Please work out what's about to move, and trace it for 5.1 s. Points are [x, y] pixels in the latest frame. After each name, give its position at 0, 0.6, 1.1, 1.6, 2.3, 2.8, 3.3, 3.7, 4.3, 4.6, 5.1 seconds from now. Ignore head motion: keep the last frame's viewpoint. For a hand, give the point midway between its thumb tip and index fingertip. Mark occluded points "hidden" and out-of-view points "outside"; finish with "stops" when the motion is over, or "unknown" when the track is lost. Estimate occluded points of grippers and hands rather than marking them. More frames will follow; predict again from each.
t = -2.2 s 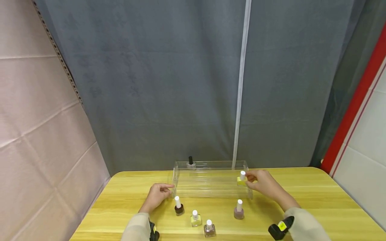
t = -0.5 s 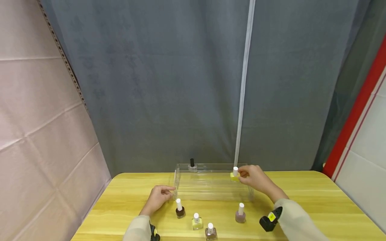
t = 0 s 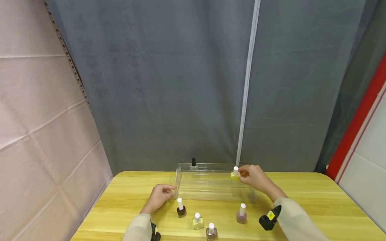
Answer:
bright yellow nail polish bottle: [235, 175] [231, 173] [229, 171] [228, 170] [225, 167] [224, 166] [222, 163] [221, 162] [221, 164] stops
right hand: [239, 177] [235, 174] [233, 172] [231, 171] [228, 169] [227, 167] [225, 164] [223, 163] [224, 164] stops

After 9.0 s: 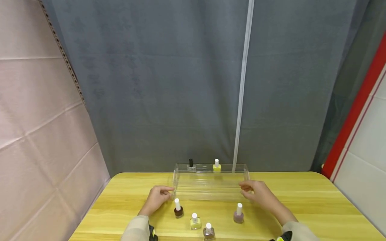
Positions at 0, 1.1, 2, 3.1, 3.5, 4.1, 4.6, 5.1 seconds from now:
mauve nail polish bottle: [239, 215] [239, 215] [239, 215] [239, 214] [238, 214] [240, 214] [241, 211] [243, 205]
right hand: [240, 191] [244, 206] [244, 217] [238, 220] [238, 221] [240, 219] [241, 216] [244, 209]

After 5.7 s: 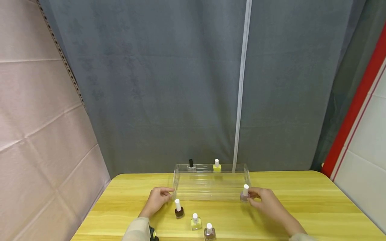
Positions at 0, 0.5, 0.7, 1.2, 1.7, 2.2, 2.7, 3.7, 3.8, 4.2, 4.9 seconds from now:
mauve nail polish bottle: [245, 194] [243, 186] [242, 184] [242, 178] [240, 174] [239, 168] [237, 165] [238, 162] stops
right hand: [246, 199] [245, 191] [244, 189] [244, 183] [242, 177] [242, 172] [239, 169] [240, 165] stops

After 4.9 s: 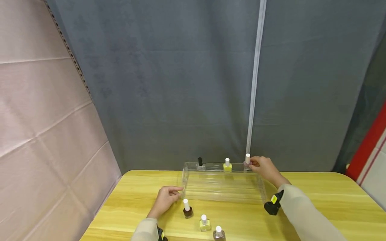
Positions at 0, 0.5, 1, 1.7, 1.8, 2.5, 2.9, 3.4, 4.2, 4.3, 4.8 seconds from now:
right hand: [250, 166] [248, 167] [247, 169] [246, 170] [246, 170] [250, 169] [252, 170] [252, 173] [251, 184] [250, 185] [246, 192]

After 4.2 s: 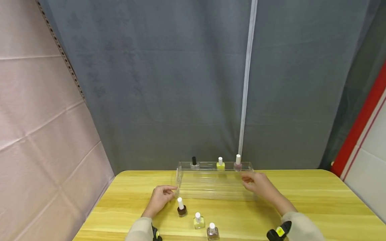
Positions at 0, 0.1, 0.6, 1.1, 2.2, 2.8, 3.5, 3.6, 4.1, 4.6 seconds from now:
right hand: [243, 181] [243, 183] [238, 189] [235, 200] [223, 220] [221, 227] [217, 235] [217, 236] [214, 238] [214, 238]

